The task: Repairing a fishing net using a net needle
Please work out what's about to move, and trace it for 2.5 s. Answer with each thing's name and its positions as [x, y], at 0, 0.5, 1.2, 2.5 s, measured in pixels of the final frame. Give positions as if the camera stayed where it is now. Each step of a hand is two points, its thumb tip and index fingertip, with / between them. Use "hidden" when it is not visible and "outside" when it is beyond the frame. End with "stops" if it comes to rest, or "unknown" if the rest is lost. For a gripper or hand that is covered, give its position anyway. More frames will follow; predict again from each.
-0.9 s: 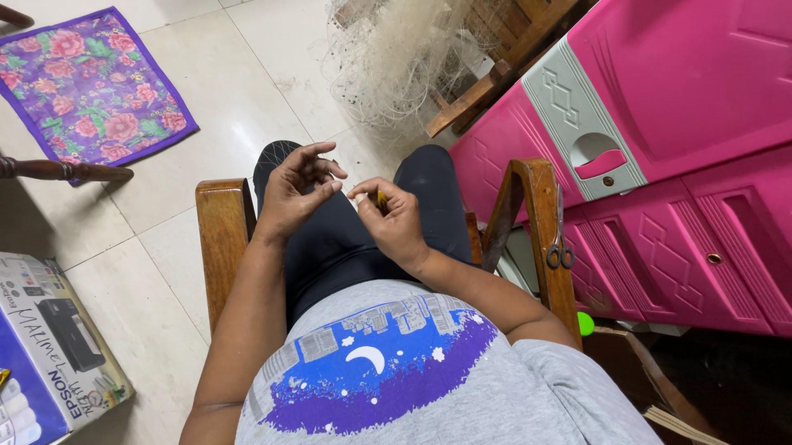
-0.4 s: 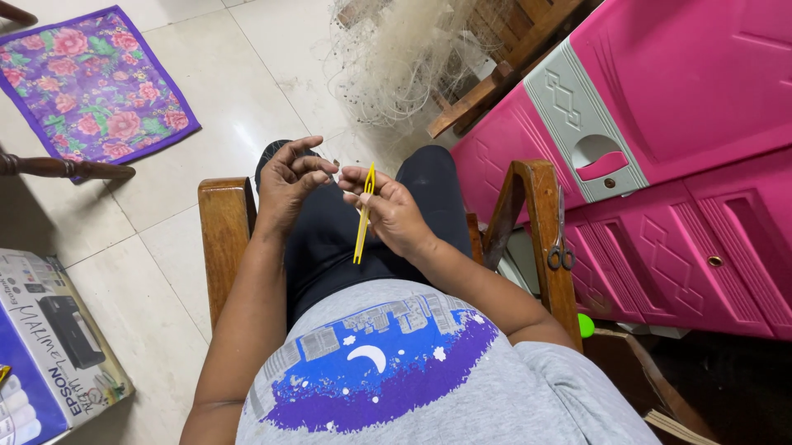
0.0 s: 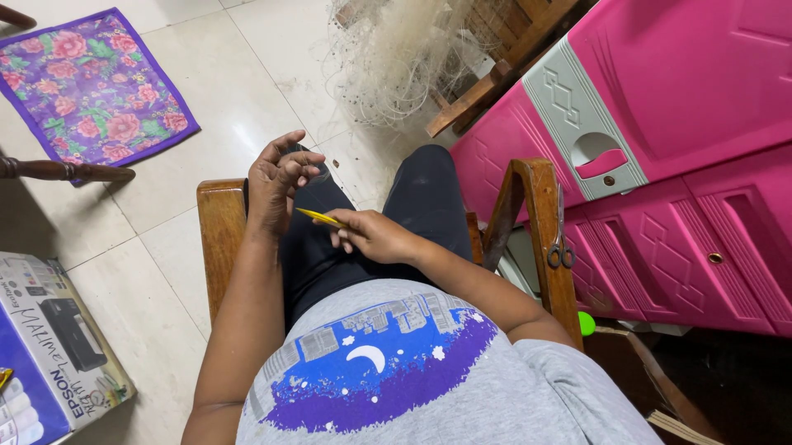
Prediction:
yellow plastic net needle: [327, 220] [349, 189] [352, 190] [343, 181]
left hand: [297, 162]/[299, 133] [331, 173]/[319, 140] [343, 180]/[329, 144] [317, 159]/[341, 156]
right hand: [339, 229]/[316, 224] [355, 191]/[345, 182] [358, 192]/[348, 183] [340, 180]/[337, 169]

